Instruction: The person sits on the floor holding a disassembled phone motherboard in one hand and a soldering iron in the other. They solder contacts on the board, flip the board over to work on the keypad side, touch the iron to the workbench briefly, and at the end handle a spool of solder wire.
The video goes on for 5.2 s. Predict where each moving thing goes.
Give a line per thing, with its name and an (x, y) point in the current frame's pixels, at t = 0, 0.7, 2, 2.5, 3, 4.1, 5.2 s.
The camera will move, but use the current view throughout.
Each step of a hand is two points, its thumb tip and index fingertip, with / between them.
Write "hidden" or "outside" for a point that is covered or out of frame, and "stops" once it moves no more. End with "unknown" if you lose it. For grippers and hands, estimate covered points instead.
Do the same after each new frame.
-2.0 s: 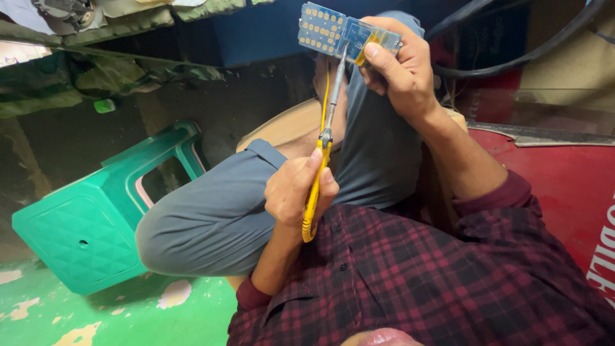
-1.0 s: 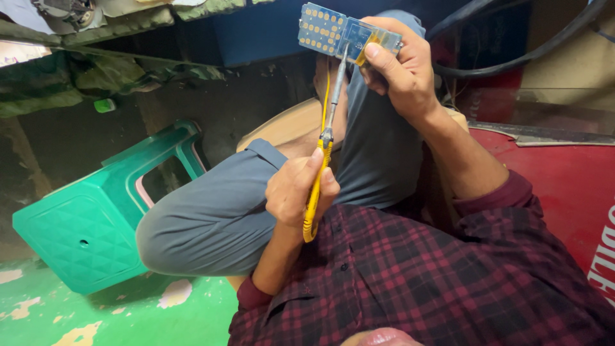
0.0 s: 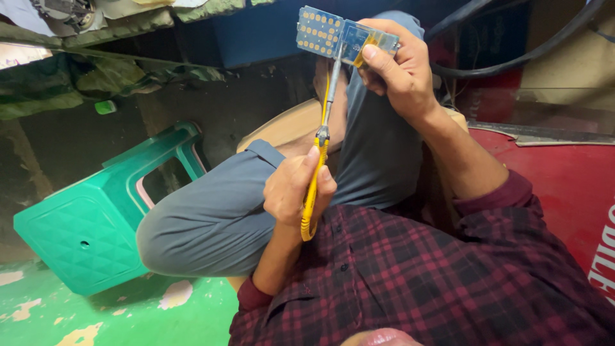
blue phone circuit board: (346, 38) (346, 38) (344, 38) (344, 38) (346, 38) (357, 40) (359, 27)
yellow-handled soldering iron: (321, 144) (321, 144) (309, 144) (311, 145) (303, 149) (329, 119) (298, 141)
left hand: (322, 162)/(315, 149) (321, 162)/(314, 148) (304, 164)/(296, 142) (305, 164)/(298, 144) (301, 170)/(291, 149) (314, 143)/(309, 128) (310, 173)/(302, 151)
right hand: (370, 50)/(360, 30) (371, 51)/(359, 31) (368, 53)/(357, 30) (367, 53)/(354, 31) (372, 46)/(357, 29) (384, 45)/(370, 62) (383, 34)/(368, 18)

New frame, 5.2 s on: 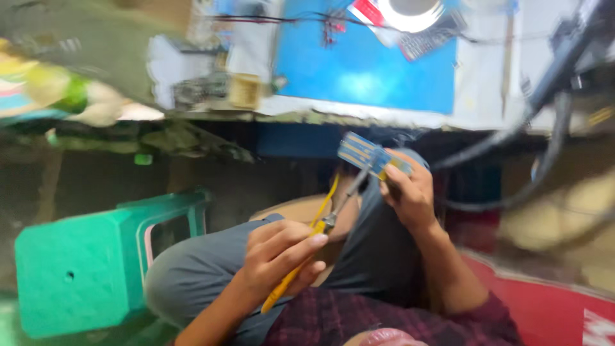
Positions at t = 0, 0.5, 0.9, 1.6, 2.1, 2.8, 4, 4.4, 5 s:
blue phone circuit board: (375, 159) (362, 152) (371, 157) (372, 151) (369, 157) (364, 161) stops
yellow-handled soldering iron: (321, 229) (298, 238) (298, 252) (335, 187) (316, 204) (326, 208) stops
left hand: (324, 257)/(323, 237) (309, 271)/(302, 234) (316, 302)/(307, 251) (327, 206)/(335, 179) (304, 214)/(314, 198) (313, 218)/(326, 202) (314, 216)/(327, 200) (315, 219)/(328, 203) (317, 220)/(329, 203)
right hand: (392, 167)/(382, 154) (375, 152)/(362, 133) (377, 158)/(364, 135) (383, 167)/(378, 147) (380, 176)/(378, 157) (374, 180)/(373, 160) stops

